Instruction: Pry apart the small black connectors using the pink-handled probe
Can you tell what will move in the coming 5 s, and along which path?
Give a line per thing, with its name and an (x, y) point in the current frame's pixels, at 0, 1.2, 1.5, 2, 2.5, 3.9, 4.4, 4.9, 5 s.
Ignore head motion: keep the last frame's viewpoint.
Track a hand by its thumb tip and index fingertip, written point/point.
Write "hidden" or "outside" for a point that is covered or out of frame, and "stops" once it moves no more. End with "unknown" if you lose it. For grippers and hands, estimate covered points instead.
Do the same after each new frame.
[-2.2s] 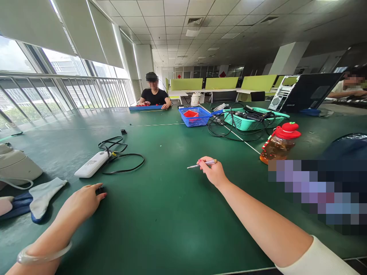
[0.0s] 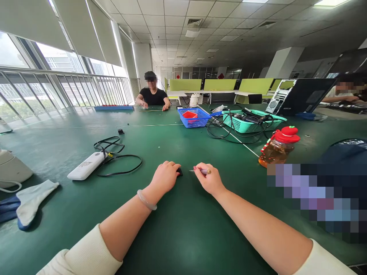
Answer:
pink-handled probe screwdriver: (201, 171) (192, 188) (192, 188) (191, 188) (191, 188) (191, 187) stops
right hand: (194, 168)/(196, 176) (184, 194)/(189, 191) (184, 193)/(189, 192) (185, 192)/(187, 191) (186, 189)/(185, 187) (187, 187)/(184, 186) (195, 190)/(188, 195) (194, 188)/(184, 192) (195, 186)/(184, 190)

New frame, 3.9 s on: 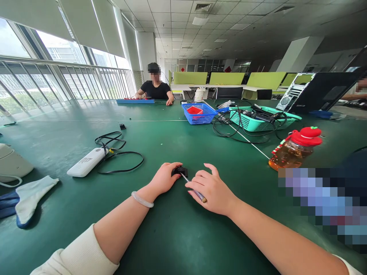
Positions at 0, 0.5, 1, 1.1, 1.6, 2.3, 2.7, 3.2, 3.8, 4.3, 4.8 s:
pink-handled probe screwdriver: (195, 190) (194, 191) (192, 191) (192, 190) (193, 190) (193, 189) (193, 189) (194, 187) (196, 185) stops
right hand: (191, 190)/(188, 188) (199, 193)/(191, 199) (199, 191)/(188, 195) (199, 189)/(187, 193) (199, 192)/(188, 195) (194, 189)/(189, 191) (200, 189)/(190, 194) (196, 187)/(190, 191) (194, 183)/(191, 186) stops

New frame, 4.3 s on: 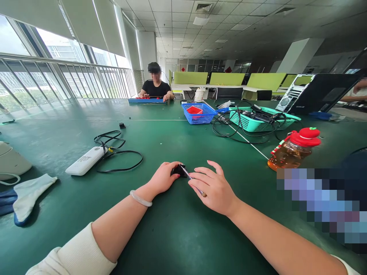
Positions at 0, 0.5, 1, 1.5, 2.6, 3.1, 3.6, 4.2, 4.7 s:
pink-handled probe screwdriver: (194, 182) (195, 184) (194, 180) (204, 167) (201, 173) (199, 176) (198, 178) stops
right hand: (194, 182)/(190, 185) (194, 183)/(191, 186) (195, 180)/(190, 183) (201, 168)/(200, 168) (198, 173)/(198, 171) (197, 177)/(195, 172) (197, 180)/(193, 174) (196, 181)/(190, 178) (196, 178)/(192, 176)

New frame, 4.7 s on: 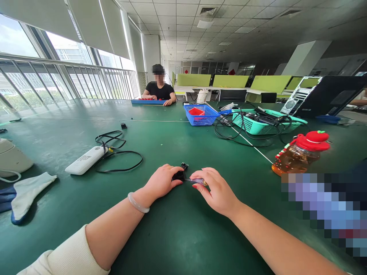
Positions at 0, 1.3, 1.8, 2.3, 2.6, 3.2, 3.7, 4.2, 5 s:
pink-handled probe screwdriver: (197, 181) (198, 180) (196, 184) (196, 179) (197, 178) (204, 169) (200, 170) (199, 171) (210, 167)
small black connector: (180, 174) (181, 175) (182, 176) (183, 176) (183, 174) (182, 175) (182, 175) (177, 171) (160, 195)
left hand: (182, 181)/(183, 170) (184, 187)/(186, 174) (184, 186)/(186, 174) (184, 186)/(187, 174) (185, 182)/(188, 172) (174, 171)/(178, 167) (185, 181)/(187, 171) (176, 175)/(179, 162) (162, 199)/(164, 196)
right hand: (196, 181)/(191, 178) (197, 180)/(197, 180) (196, 184)/(194, 185) (197, 179)/(195, 179) (197, 178)/(195, 177) (205, 171)/(201, 173) (203, 172)/(198, 174) (202, 174)/(198, 174) (213, 164)/(212, 164)

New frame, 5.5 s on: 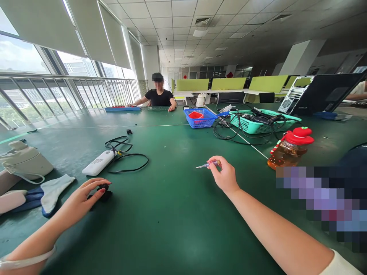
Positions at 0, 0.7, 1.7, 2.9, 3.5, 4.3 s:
left hand: (106, 188)/(110, 184) (99, 190)/(104, 186) (98, 191)/(104, 185) (98, 190)/(101, 183) (97, 190)/(103, 184) (107, 196)/(109, 188)

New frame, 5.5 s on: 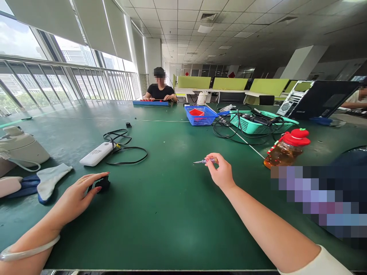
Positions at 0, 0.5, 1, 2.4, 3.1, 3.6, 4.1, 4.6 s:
pink-handled probe screwdriver: (206, 161) (206, 161) (206, 161) (189, 176) stops
small black connector: (102, 184) (102, 184) (103, 185) (181, 166) stops
left hand: (101, 186)/(106, 173) (105, 186)/(109, 174) (105, 186)/(108, 176) (181, 168)/(186, 161) stops
right hand: (207, 159)/(207, 158) (208, 159)/(207, 158) (207, 159)/(206, 158) (190, 181)/(183, 180) (188, 182)/(183, 182) (188, 182)/(182, 184) (189, 178)/(185, 181) (191, 180)/(186, 183)

